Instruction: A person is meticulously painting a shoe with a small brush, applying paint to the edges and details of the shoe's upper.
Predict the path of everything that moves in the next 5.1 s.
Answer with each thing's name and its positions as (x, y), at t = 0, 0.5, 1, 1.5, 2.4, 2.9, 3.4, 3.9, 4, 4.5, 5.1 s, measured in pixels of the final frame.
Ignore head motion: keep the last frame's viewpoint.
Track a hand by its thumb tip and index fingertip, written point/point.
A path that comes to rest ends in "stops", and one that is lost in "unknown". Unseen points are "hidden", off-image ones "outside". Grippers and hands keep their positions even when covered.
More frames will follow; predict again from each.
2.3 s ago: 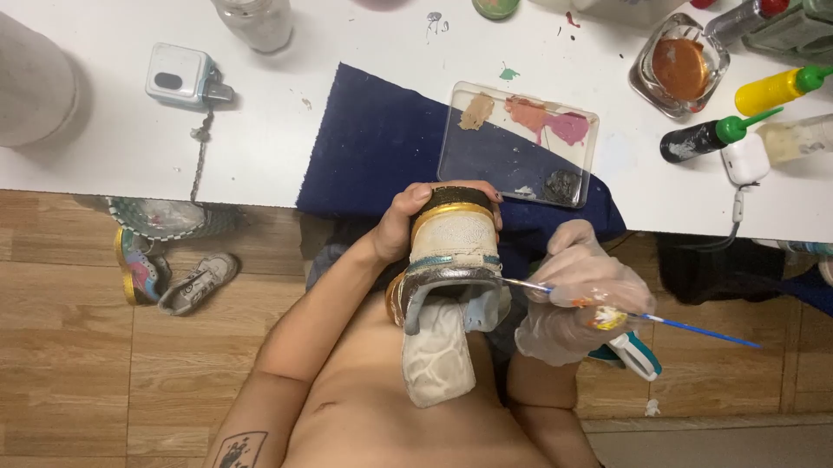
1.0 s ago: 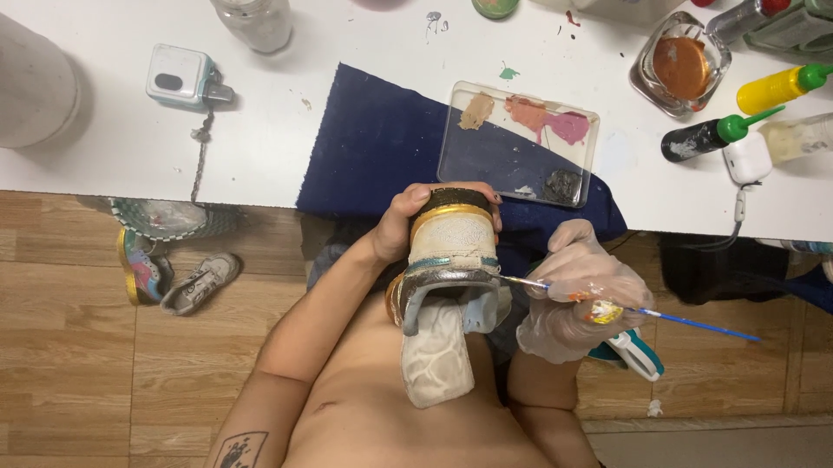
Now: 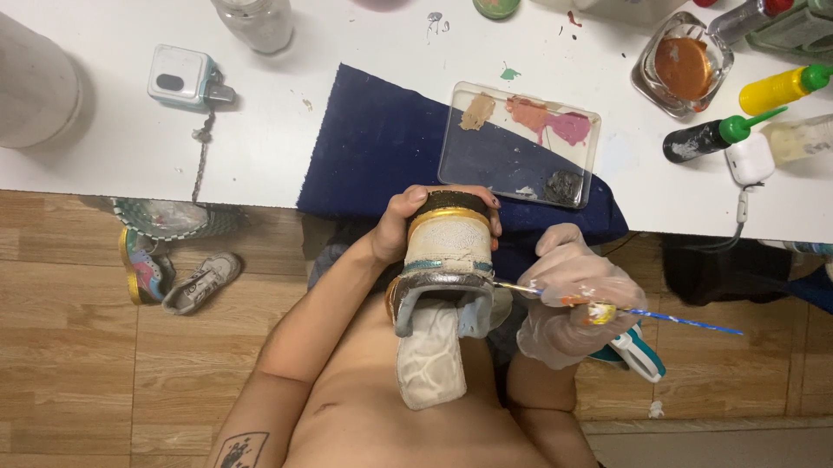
thin blue paintbrush: (616, 308) (616, 311) (616, 309) (616, 310) (676, 239) (671, 206) (660, 206) (644, 205) stops
right hand: (594, 332)/(570, 299) (587, 334)/(558, 303) (579, 329)/(542, 302) (585, 327)/(566, 299) (672, 225)/(642, 224) (655, 184)/(631, 189) (636, 175)/(617, 187) (611, 170)/(601, 187) (620, 172)/(606, 186) (615, 173)/(600, 186) (610, 170)/(596, 186)

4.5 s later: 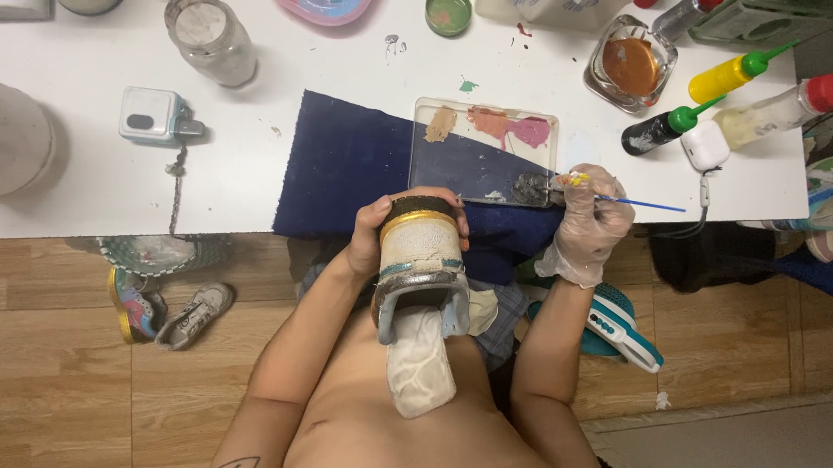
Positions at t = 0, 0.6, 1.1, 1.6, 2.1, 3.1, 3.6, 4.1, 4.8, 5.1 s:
thin blue paintbrush: (609, 199) (607, 198) (611, 198) (611, 200) (616, 200) (616, 197) (616, 196) (617, 196) (612, 197) (642, 215)
right hand: (576, 172)/(565, 186) (571, 169)/(561, 186) (579, 169)/(567, 185) (580, 172)/(569, 183) (588, 172)/(574, 185) (589, 168)/(578, 185) (591, 169)/(580, 185) (587, 169)/(580, 184) (585, 168)/(575, 183) (629, 195)/(612, 199)

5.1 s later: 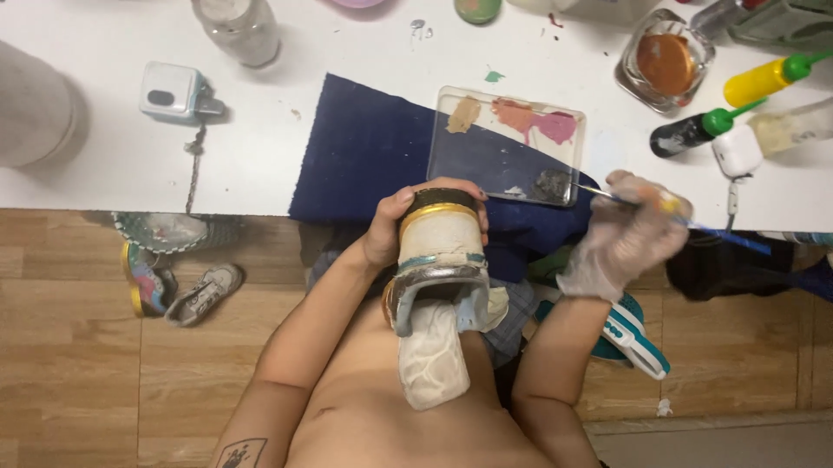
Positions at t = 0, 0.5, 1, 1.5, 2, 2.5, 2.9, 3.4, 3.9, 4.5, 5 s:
thin blue paintbrush: (670, 218) (612, 302) (604, 302) (600, 293) (603, 294) (597, 289) (597, 290) (605, 288) (607, 286) (607, 297) (608, 299)
right hand: (659, 196)/(638, 200) (597, 314)/(565, 295) (573, 324)/(533, 298) (591, 302)/(570, 282) (593, 312)/(577, 280) (582, 300)/(559, 281) (581, 296)/(555, 281) (570, 287)/(551, 277) (578, 287)/(563, 273) (566, 303)/(561, 282) (562, 305)/(545, 285)

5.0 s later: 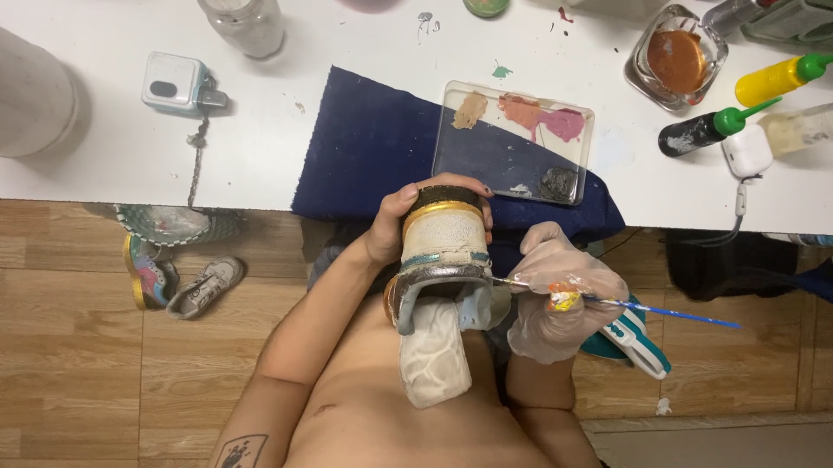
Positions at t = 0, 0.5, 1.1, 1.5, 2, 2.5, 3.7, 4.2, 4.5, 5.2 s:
right hand: (568, 308)/(550, 287) (562, 319)/(545, 290) (569, 318)/(532, 290) (565, 316)/(536, 289) (561, 301)/(546, 285) (561, 304)/(538, 285) (571, 314)/(548, 288) (554, 309)/(535, 289) (563, 312)/(543, 289) (570, 296)/(546, 280)

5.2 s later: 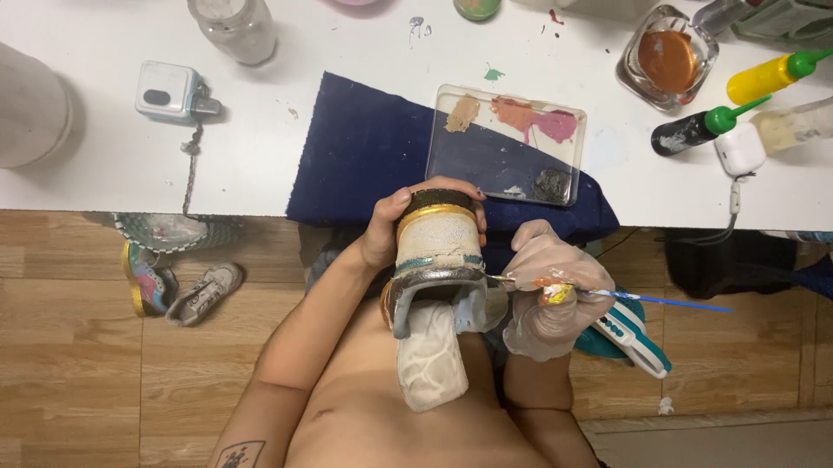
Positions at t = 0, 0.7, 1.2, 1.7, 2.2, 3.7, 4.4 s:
thin blue paintbrush: (607, 294) (608, 301) (614, 299) (615, 299) (602, 309) (608, 307) (609, 313)
right hand: (564, 297)/(541, 281) (562, 302)/(531, 286) (571, 301)/(541, 285) (568, 301)/(541, 286) (551, 310)/(529, 291) (561, 316)/(538, 287) (553, 317)/(530, 297)

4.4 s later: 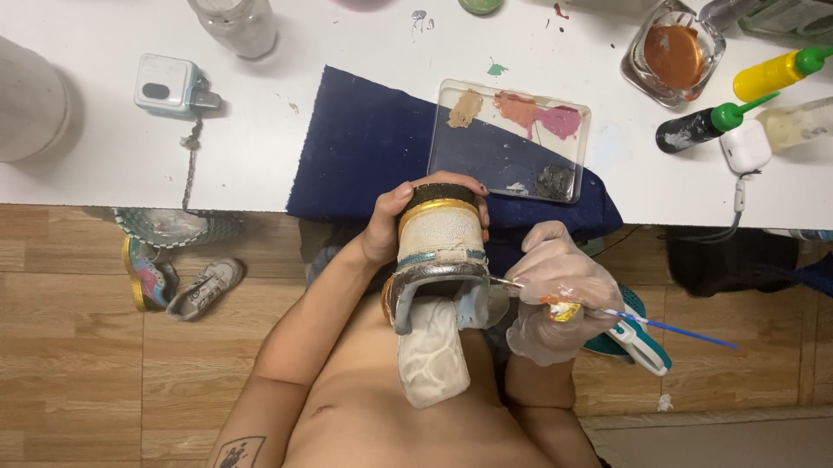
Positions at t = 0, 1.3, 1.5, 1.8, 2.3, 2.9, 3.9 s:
thin blue paintbrush: (612, 312) (614, 304) (623, 300) (632, 293) (635, 289) (659, 276) (652, 277)
right hand: (555, 315)/(532, 295) (577, 305)/(548, 284) (583, 302)/(554, 281) (604, 289)/(576, 273) (596, 287)/(577, 275) (632, 265)/(611, 254) (626, 253)/(612, 243)

